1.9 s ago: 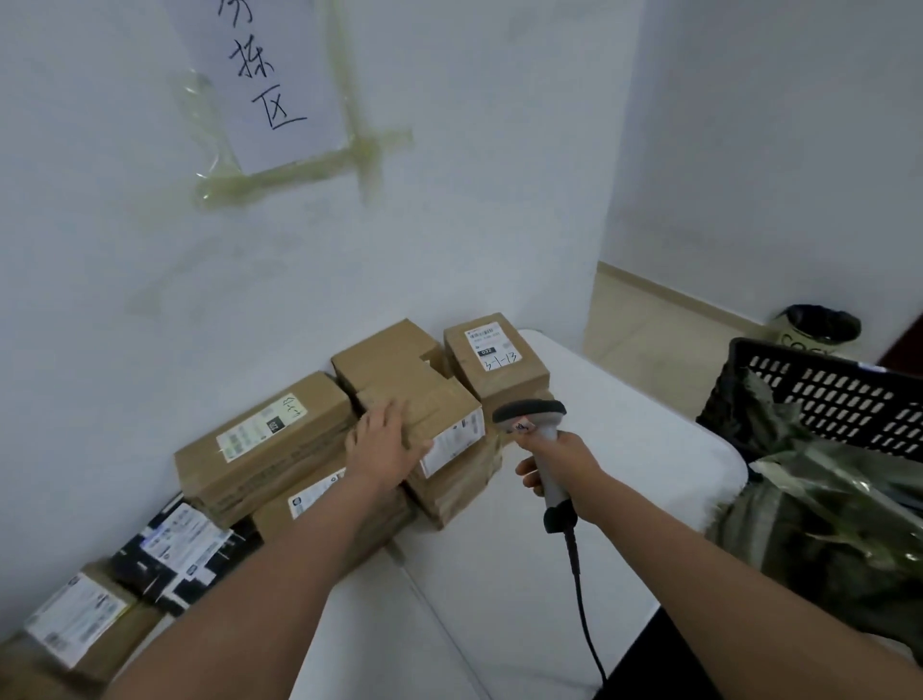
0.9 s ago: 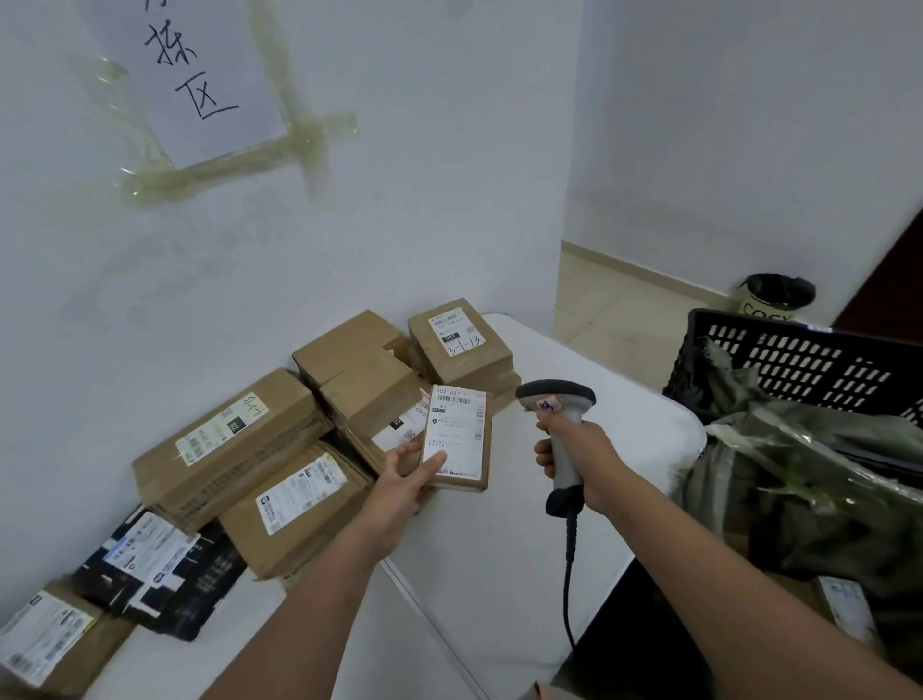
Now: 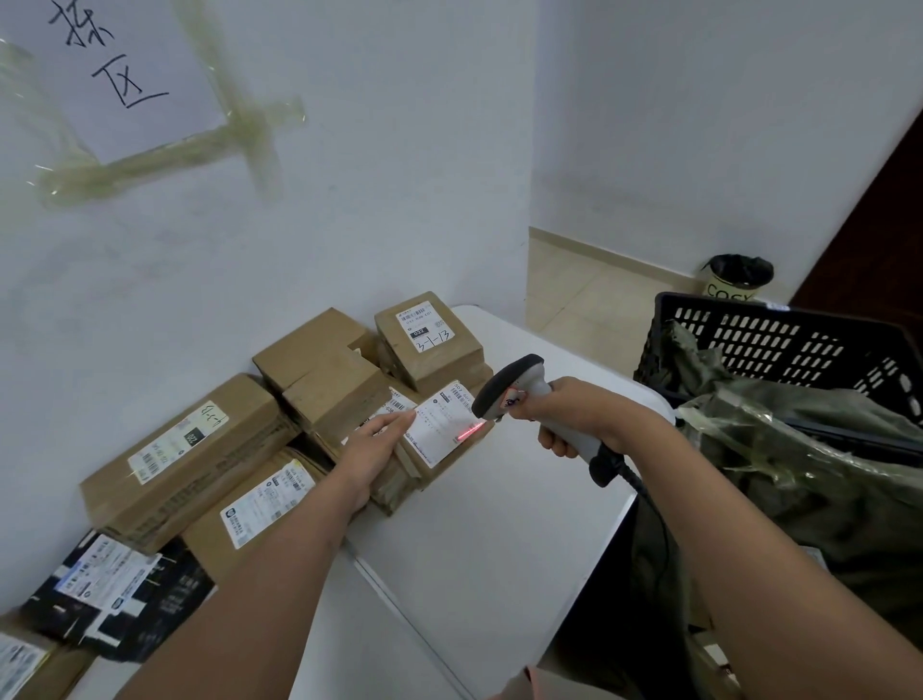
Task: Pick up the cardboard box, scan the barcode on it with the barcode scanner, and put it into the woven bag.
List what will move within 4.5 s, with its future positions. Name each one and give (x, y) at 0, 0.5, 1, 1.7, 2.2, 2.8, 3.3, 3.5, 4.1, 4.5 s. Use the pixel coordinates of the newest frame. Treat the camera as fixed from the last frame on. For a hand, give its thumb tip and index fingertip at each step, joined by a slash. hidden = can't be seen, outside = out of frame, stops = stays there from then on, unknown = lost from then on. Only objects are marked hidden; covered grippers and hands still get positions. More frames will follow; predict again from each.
gray barcode scanner: (528, 393) (524, 386) (548, 389) (920, 587) outside outside (801, 516) (663, 493) (301, 473) (174, 494)
small brown box with white label: (443, 430) (443, 430) (462, 432) (726, 587) (835, 631) hidden hidden hidden hidden hidden
left hand: (414, 414)/(413, 418) (411, 417)/(412, 420) (433, 416)/(434, 421) (692, 541)/(693, 560) (823, 594)/(808, 621) (821, 593)/(819, 595) (655, 568)/(665, 568) (539, 574)/(549, 569) (213, 616)/(224, 600) (85, 657)/(72, 661)
right hand: (511, 409)/(526, 421) (513, 407)/(525, 415) (536, 411)/(550, 423) (882, 565)/(874, 592) outside outside (784, 517)/(783, 540) (645, 496)/(652, 516) (279, 495)/(305, 505) (135, 519)/(172, 522)

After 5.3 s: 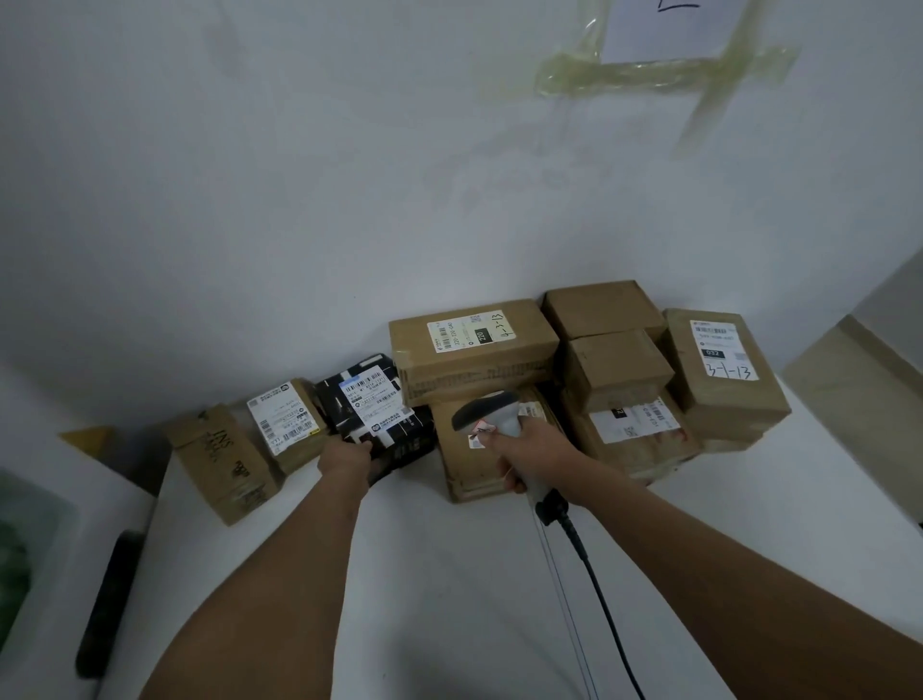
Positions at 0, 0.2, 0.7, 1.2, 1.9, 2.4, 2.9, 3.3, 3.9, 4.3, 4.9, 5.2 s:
gray barcode scanner: (502, 424) (506, 429) (511, 425) (518, 461) (607, 578) (771, 653) (828, 648) (877, 604) (867, 570) (876, 569) outside outside
black printed box: (375, 413) (376, 412) (375, 410) (379, 470) (482, 605) (559, 657) (709, 638) (732, 616) (735, 599) (735, 599) (751, 597) (737, 588)
left hand: (368, 447)/(361, 442) (376, 455)/(369, 412) (371, 454)/(387, 400) (381, 522)/(391, 466) (514, 669)/(503, 597) outside/(587, 639) outside/(729, 650) (729, 685)/(745, 627) (729, 664)/(749, 615) (729, 664)/(749, 615) (746, 616)/(742, 576) (785, 665)/(746, 554)
right hand: (478, 431)/(488, 447) (483, 438)/(491, 454) (487, 433)/(497, 451) (492, 469)/(500, 490) (583, 589)/(583, 597) (749, 661)/(740, 669) (800, 657)/(800, 675) (843, 596)/(849, 632) (833, 565)/(837, 600) (840, 567)/(843, 599) (912, 630)/(904, 661) outside

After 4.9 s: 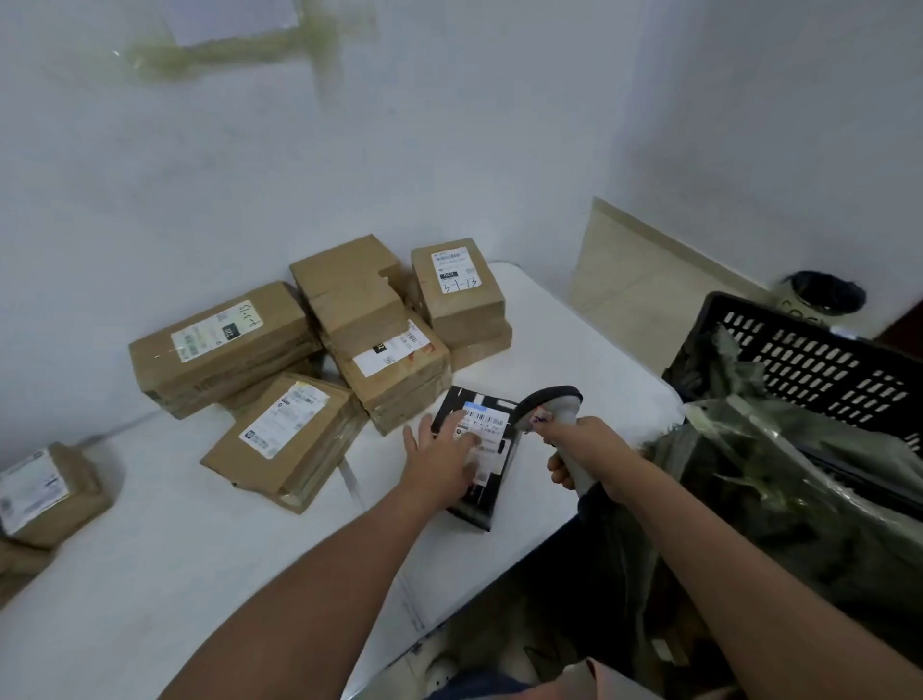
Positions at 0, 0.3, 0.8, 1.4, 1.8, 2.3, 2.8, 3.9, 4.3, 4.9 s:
gray barcode scanner: (558, 416) (658, 471) (834, 615) (914, 654) (882, 639) (894, 647) (859, 612) (336, 391) (345, 387) (310, 383)
black printed box: (476, 450) (471, 449) (697, 549) (736, 603) (658, 604) (719, 606) (712, 617) hidden hidden hidden
wide taped brown box: (284, 437) (284, 437) (284, 437) (284, 437) (284, 437) (284, 437) (284, 437) (299, 439) (316, 445) (311, 449)
left hand: (476, 466)/(476, 439) (514, 490)/(483, 422) (683, 529)/(664, 503) (746, 540)/(693, 551) (640, 537)/(663, 594) (713, 564)/(706, 573) (713, 568)/(708, 577) (253, 458)/(268, 447) (268, 475)/(255, 436) (312, 493)/(283, 438)
right hand: (533, 421)/(545, 446) (633, 469)/(635, 499) (805, 583)/(796, 616) (883, 621)/(875, 656) (863, 613)/(845, 643) (876, 622)/(856, 651) (835, 588)/(822, 622) (309, 398)/(327, 423) (322, 396)/(336, 421) (294, 400)/(323, 415)

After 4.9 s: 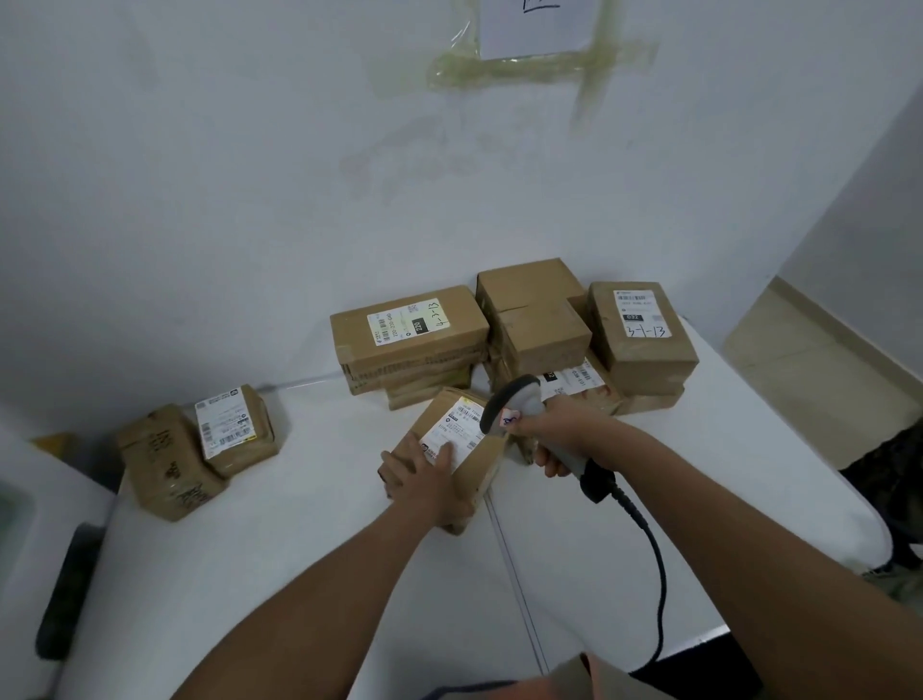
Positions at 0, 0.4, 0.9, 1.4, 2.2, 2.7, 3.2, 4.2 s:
gray barcode scanner: (525, 408) (521, 411) (510, 408) (512, 408) (506, 400) (546, 426) (641, 498) outside
wide taped brown box: (450, 455) (457, 457) (453, 458) (454, 459) (452, 460) (456, 465) (549, 546) outside
left hand: (471, 508)/(449, 443) (442, 518)/(430, 435) (443, 516)/(407, 427) (444, 516)/(408, 425) (443, 517)/(407, 428) (441, 530)/(430, 437) (507, 601)/(509, 499) outside
right hand: (507, 421)/(530, 444) (500, 429)/(523, 448) (490, 425)/(515, 445) (493, 429)/(515, 447) (487, 421)/(506, 438) (523, 442)/(544, 469) (615, 498)/(623, 529) outside

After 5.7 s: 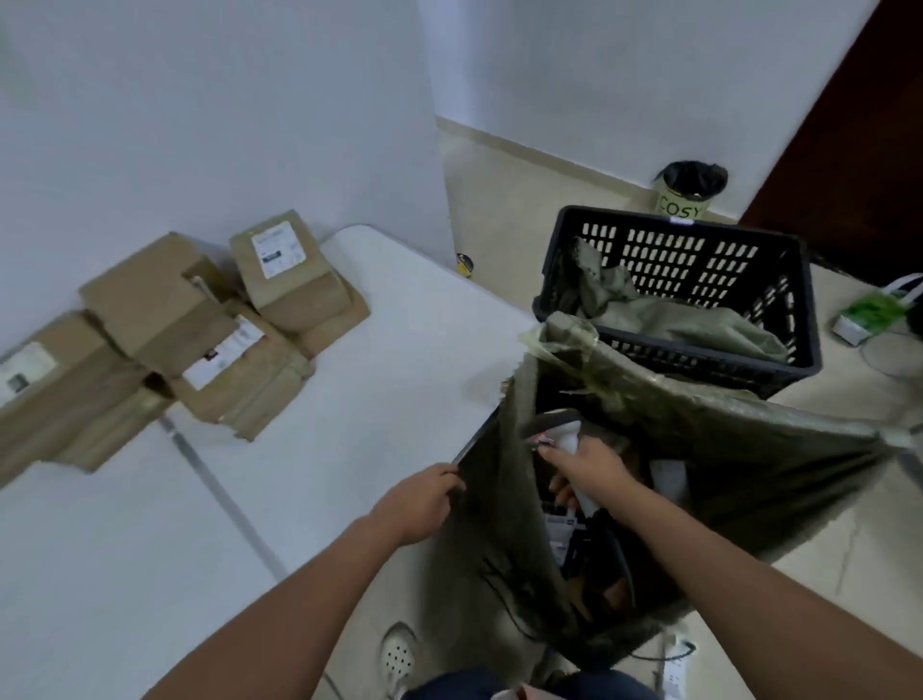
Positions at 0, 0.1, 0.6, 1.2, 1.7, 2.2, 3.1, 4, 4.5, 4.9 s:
gray barcode scanner: (560, 439) (485, 436) (83, 492) outside outside (17, 505) (169, 477) (117, 437) (78, 418) (70, 417)
narrow brown box marked 4-3-5: outside outside outside outside outside outside (112, 536) (110, 494) (124, 468) (122, 467)
small brown box with yellow-edged label: outside outside outside outside outside (27, 575) (207, 501) stops
left hand: (446, 495)/(462, 482) (385, 503)/(403, 493) (47, 631)/(78, 594) outside outside outside (64, 602)/(41, 543) (80, 568)/(59, 519) (101, 537)/(78, 489) (100, 535)/(79, 489)
right hand: (539, 447)/(549, 471) (465, 444)/(477, 463) (66, 518)/(92, 516) outside outside outside/(20, 529) (146, 500)/(171, 505) (90, 450)/(109, 469) (43, 431)/(70, 450) (36, 431)/(58, 452)

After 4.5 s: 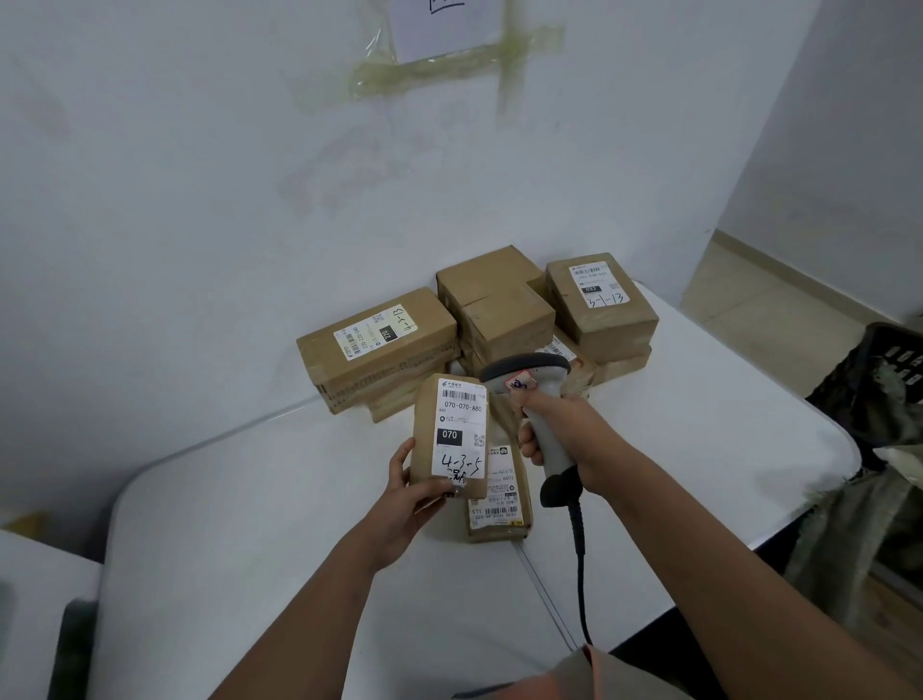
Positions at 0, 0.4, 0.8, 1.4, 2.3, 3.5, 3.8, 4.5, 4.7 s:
gray barcode scanner: (538, 391) (536, 388) (567, 397) (854, 533) outside (865, 529) (700, 488) (628, 475) (630, 465)
narrow brown box marked 4-3-5: (451, 436) (452, 435) (442, 435) (672, 434) outside outside stops
small brown box with yellow-edged label: (498, 494) (498, 494) (498, 494) (498, 494) (498, 494) (498, 494) (495, 490) (557, 500) (574, 501)
left hand: (459, 494)/(427, 442) (459, 493)/(426, 441) (434, 462)/(418, 441) (676, 422)/(656, 420) outside (677, 541)/(690, 541) (502, 502)/(486, 473) (524, 519)/(489, 476) (555, 529)/(506, 465)
right hand: (511, 392)/(517, 415) (508, 390)/(512, 413) (538, 399)/(539, 421) (819, 521)/(817, 551) outside (839, 525)/(829, 541) (680, 484)/(676, 503) (603, 474)/(611, 494) (605, 462)/(612, 480)

